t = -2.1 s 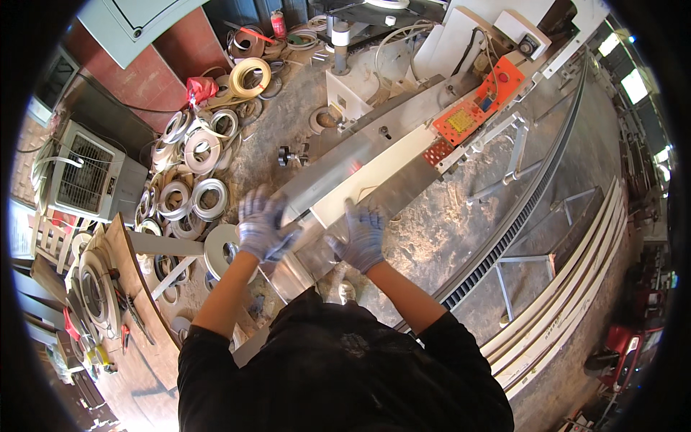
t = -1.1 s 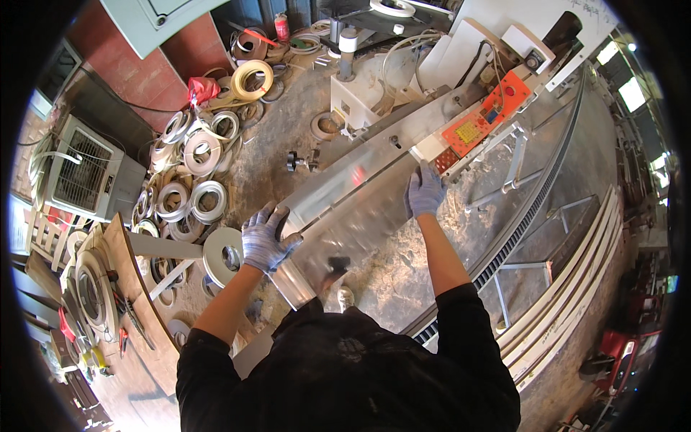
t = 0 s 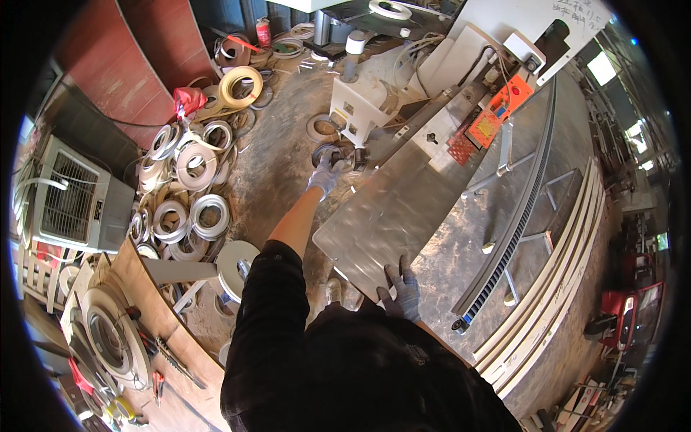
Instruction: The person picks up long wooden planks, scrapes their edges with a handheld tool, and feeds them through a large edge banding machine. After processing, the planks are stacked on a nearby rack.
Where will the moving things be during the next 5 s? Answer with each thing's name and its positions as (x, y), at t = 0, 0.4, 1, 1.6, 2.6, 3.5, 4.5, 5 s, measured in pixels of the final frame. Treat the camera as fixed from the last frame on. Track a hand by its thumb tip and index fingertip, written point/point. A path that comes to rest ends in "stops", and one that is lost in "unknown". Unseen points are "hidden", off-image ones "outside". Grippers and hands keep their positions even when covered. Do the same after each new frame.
black adjustment knob: (326, 158) (333, 156) (332, 155) (333, 155) (334, 155) (334, 153) (331, 154) (354, 164)
left hand: (342, 163)/(330, 150) (341, 158)/(333, 149) (341, 149)/(329, 151) (341, 156)/(335, 149) (339, 155)/(332, 153) (338, 152)/(329, 152) (325, 151)/(329, 148) (339, 178)/(328, 156)
right hand: (380, 290)/(388, 266) (376, 297)/(387, 269) (375, 296)/(386, 268) (375, 295)/(386, 267) (372, 295)/(385, 266) (371, 293)/(385, 264) (367, 290)/(377, 264) (478, 338)/(492, 337)

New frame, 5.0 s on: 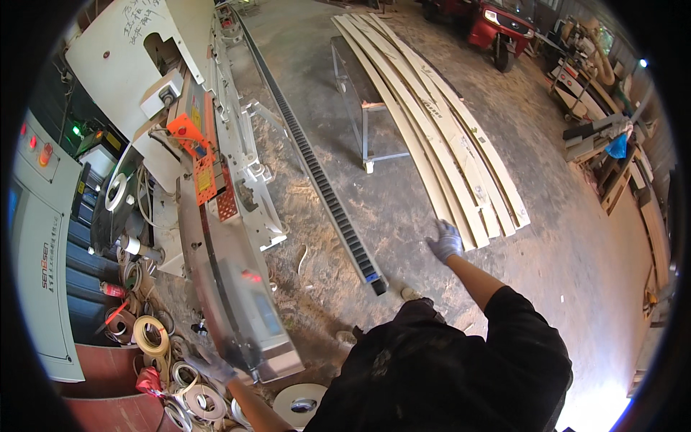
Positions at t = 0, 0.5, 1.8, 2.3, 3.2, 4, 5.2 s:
long pale plank with green marks: (434, 135) (426, 115) (449, 322) (438, 403) (467, 390) outside (283, 409)
left hand: (201, 345)/(187, 343) (384, 291)/(375, 287) outside outside outside outside outside
right hand: (427, 241)/(434, 222) (456, 223)/(467, 204) (400, 300)/(391, 311) (421, 249)/(404, 267) (434, 341)/(405, 360) outside (261, 354)/(243, 319)

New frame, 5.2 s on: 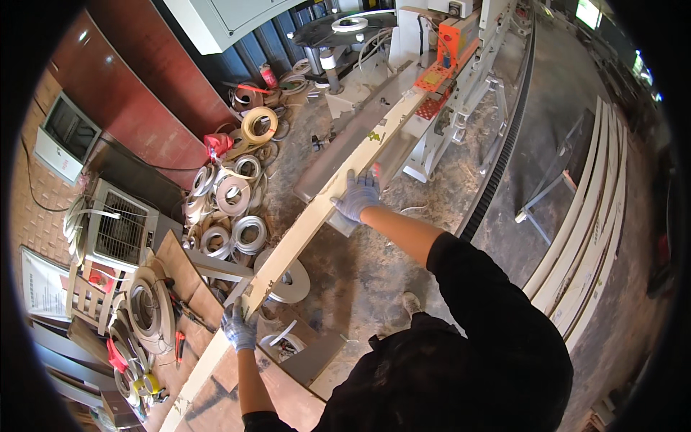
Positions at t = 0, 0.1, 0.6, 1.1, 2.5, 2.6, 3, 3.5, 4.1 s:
long pale plank with green marks: (301, 230) (309, 222) (316, 216) (306, 228) (322, 208) (325, 202) (332, 190) (327, 195) (355, 164)
left hand: (257, 313)/(238, 298) (259, 314)/(238, 299) (280, 289)/(259, 273) (320, 234)/(299, 219) (347, 196)/(329, 179) (352, 188)/(335, 171) (364, 175)/(347, 157) (331, 215)/(311, 194) (369, 168)/(350, 151)
right hand: (333, 198)/(354, 170) (334, 200)/(352, 171) (358, 176)/(373, 147) (388, 135)/(400, 114) (445, 220)/(444, 200) (449, 227)/(450, 210) (447, 223)/(450, 212) stops

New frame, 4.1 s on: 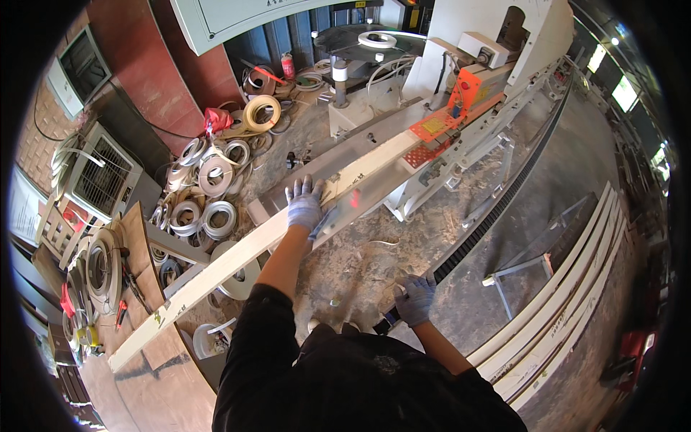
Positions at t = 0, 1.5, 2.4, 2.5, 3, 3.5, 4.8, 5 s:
long pale plank with green marks: (321, 194) (322, 194) (329, 196) (339, 189) (376, 170) (390, 165) (439, 189) (439, 189)
long pale plank with black lettering: hidden hidden hidden hidden hidden (544, 323) (544, 323) (538, 346)
left hand: (333, 203)/(320, 180) (333, 210)/(320, 181) (227, 278)/(215, 254) (234, 271)/(223, 247) (275, 241)/(262, 213) (316, 200)/(307, 176) (394, 401)/(395, 384) (401, 409)/(405, 397)
right hand: (396, 288)/(399, 280) (399, 287)/(399, 281) (398, 285)/(399, 281) (398, 286)/(399, 280) (397, 288)/(398, 285) (427, 347)/(446, 342) (478, 387)/(475, 381) (454, 398)/(442, 394)

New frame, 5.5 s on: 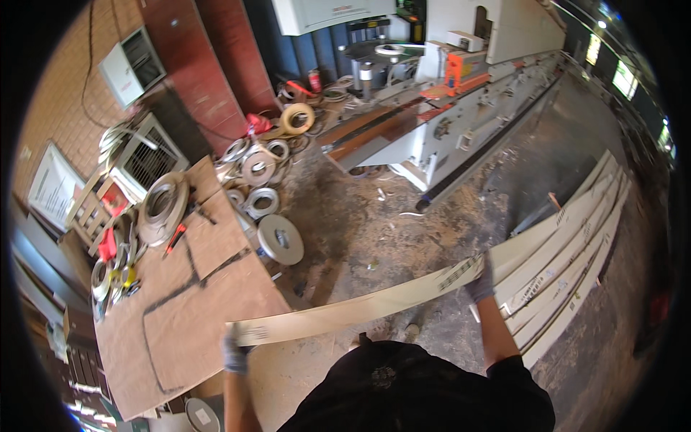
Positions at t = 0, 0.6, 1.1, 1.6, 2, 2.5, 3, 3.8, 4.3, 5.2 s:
long pale plank with black lettering: (445, 281) (329, 319) (288, 338) (314, 292) (250, 247) (256, 229) (292, 205) (313, 173) (331, 161) (337, 160)
left hand: (230, 326)/(240, 323) (243, 324)/(250, 322) (241, 340)/(252, 331) (173, 354)/(175, 360) (193, 390)/(187, 387) (219, 331)/(206, 323) (270, 235)/(262, 217) (295, 200)/(290, 184) (300, 195)/(295, 180) (301, 195)/(297, 178)
right hand: (486, 257)/(468, 254) (447, 294)/(442, 287) (446, 286)/(430, 285) (387, 249)/(372, 249) (276, 216)/(272, 223) (325, 221)/(325, 223) (378, 180)/(379, 178) (357, 150)/(375, 138) (361, 147)/(378, 135) unknown

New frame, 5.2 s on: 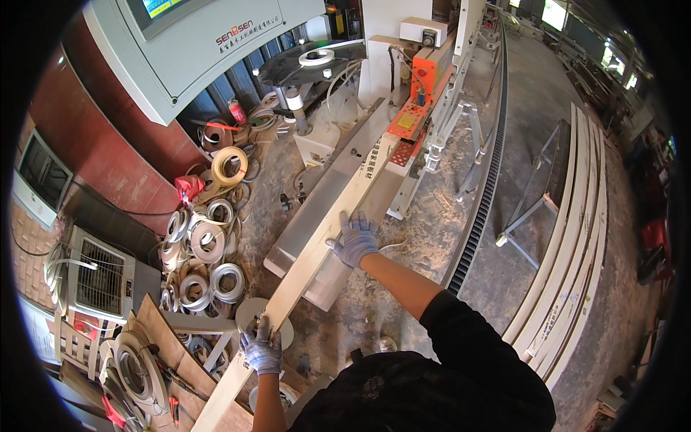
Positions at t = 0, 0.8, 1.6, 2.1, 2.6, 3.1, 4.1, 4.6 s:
long pale plank with black lettering: (302, 271) (308, 260) (303, 262) (262, 323) (266, 319) (290, 282) (299, 267) (309, 254)
left hand: (279, 336)/(264, 318) (293, 314)/(279, 297) (320, 278)/(301, 256) (306, 297)/(285, 277) (280, 325)/(257, 311) (286, 313)/(267, 295) (274, 332)/(253, 315) (287, 309)/(266, 292)

